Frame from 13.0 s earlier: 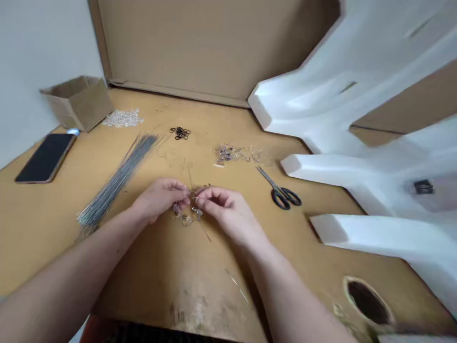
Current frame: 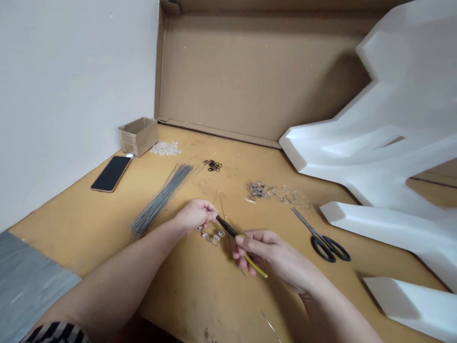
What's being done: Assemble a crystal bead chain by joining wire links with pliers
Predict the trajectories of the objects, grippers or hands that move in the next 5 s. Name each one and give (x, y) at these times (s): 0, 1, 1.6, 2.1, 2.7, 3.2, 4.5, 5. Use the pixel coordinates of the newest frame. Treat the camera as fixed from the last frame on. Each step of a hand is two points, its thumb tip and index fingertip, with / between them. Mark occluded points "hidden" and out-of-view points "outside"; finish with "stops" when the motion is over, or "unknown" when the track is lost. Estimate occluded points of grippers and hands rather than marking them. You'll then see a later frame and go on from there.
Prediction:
right hand: (232, 238)/(238, 253) (236, 244)/(240, 260) (234, 242)/(237, 259) (230, 243)/(235, 262) (229, 246)/(236, 266) (228, 247)/(235, 265) (229, 243)/(234, 261) (228, 245)/(236, 265)

